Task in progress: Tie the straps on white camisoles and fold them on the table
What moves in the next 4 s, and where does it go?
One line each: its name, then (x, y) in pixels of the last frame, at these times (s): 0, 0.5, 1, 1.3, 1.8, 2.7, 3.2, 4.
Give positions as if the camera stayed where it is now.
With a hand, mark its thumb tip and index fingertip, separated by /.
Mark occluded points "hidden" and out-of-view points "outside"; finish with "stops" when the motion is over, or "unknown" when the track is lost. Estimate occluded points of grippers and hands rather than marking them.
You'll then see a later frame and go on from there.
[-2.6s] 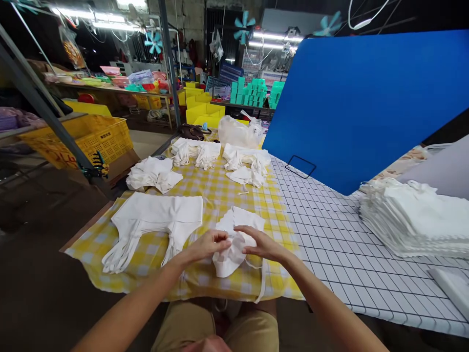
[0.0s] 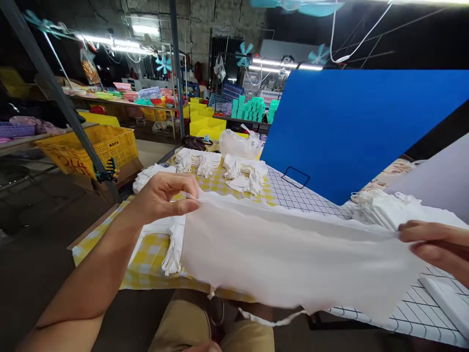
white camisole: (293, 259) (245, 244) (245, 235) (243, 233) (246, 228) (243, 226) (241, 227) (249, 228)
left hand: (199, 204)/(188, 207) (217, 215)/(214, 215) (218, 211)/(218, 206) (215, 214)/(217, 206) (214, 209)/(216, 199) (254, 235)/(256, 223) (283, 246)/(285, 235) (285, 258)/(301, 252)

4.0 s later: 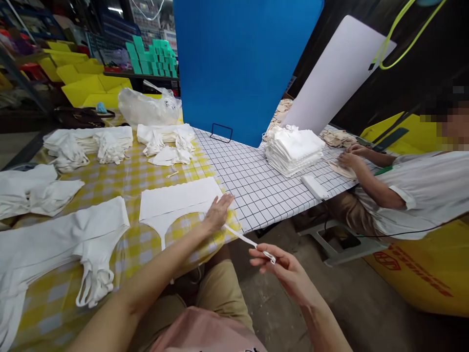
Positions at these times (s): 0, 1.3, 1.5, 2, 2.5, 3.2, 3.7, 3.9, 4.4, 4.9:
left hand: (224, 210)/(235, 198) (221, 218)/(215, 225) (209, 210)/(210, 214) (199, 200)/(202, 203) (200, 199)/(203, 201) (200, 198)/(203, 201) (194, 204)/(203, 204) (194, 205)/(203, 207) (173, 210)/(185, 197) (167, 244)/(170, 228)
right hand: (267, 261)/(256, 249) (223, 220)/(221, 223) (219, 207)/(218, 212) (212, 197)/(210, 201) (208, 195)/(205, 199) (207, 195)/(204, 199) (210, 200)/(211, 200) (223, 216)/(223, 216) (214, 255)/(212, 254) (162, 300)/(166, 309)

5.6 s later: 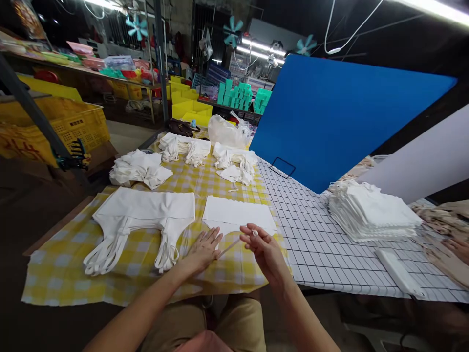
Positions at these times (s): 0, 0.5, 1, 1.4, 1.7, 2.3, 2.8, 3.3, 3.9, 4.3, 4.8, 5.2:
left hand: (217, 250)/(222, 236) (229, 234)/(233, 229) (231, 232)/(233, 238) (227, 228)/(225, 233) (226, 223)/(224, 228) (224, 218)/(225, 221) (225, 217)/(225, 219) (225, 217)/(225, 219) (217, 222)/(225, 223) (216, 224)/(226, 224) (209, 200)/(208, 195) (210, 203)/(208, 200)
right hand: (250, 235)/(247, 227) (239, 231)/(238, 240) (233, 237)/(233, 248) (230, 235)/(231, 224) (232, 224)/(229, 228) (233, 218)/(230, 221) (233, 217)/(229, 219) (230, 217)/(228, 218) (232, 238)/(235, 236) (224, 261)/(227, 256) (266, 225)/(265, 220) (265, 205)/(265, 209)

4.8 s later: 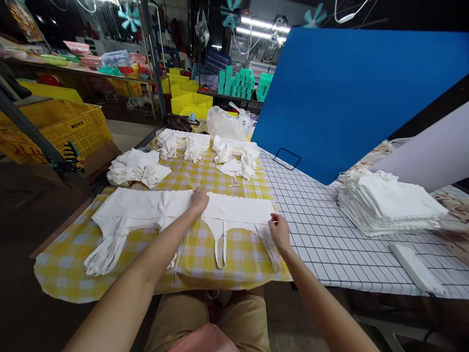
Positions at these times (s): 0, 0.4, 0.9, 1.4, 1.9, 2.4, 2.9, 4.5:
white camisole: (237, 212) (240, 212) (252, 176) (240, 242) (240, 242) (257, 250) (237, 238) (154, 217)
right hand: (268, 221)/(267, 216) (267, 200)/(268, 204) (287, 180)/(286, 177) (288, 268)/(279, 264) (288, 270)/(275, 263) (325, 242)/(316, 242) (273, 223)/(277, 231) (259, 184)/(261, 196)

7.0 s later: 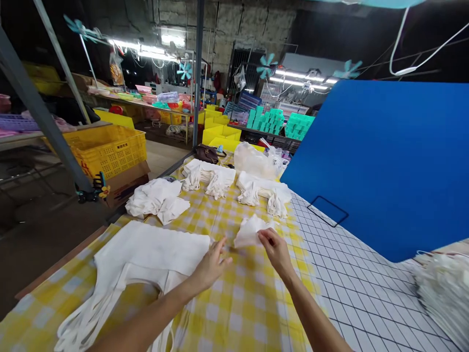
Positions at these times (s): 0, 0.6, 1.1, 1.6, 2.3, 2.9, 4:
white camisole: (251, 233) (279, 345) outside outside outside (259, 324) (242, 316)
left hand: (231, 260)/(229, 240) outside/(280, 325) (296, 347)/(263, 327) (280, 295)/(265, 291) (231, 295)/(231, 271) (216, 313)/(220, 290) (279, 315)/(270, 307)
right hand: (259, 233)/(256, 237) (296, 333)/(293, 342) outside/(301, 313) outside outside (313, 332)/(311, 324) (274, 320)/(277, 333)

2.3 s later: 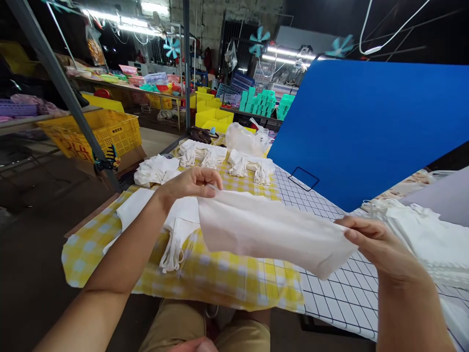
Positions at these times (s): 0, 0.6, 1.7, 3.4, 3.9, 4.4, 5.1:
white camisole: (275, 231) (242, 241) (229, 235) (286, 269) (256, 247) (243, 224) (247, 224)
left hand: (217, 195)/(219, 191) (213, 242)/(215, 229) (255, 237)/(250, 235) (203, 204)/(196, 215) (217, 203)/(211, 212) (219, 199)/(218, 202) (238, 240)/(239, 225)
right hand: (336, 229)/(332, 237) (279, 249)/(279, 247) (252, 240)/(254, 248) unknown

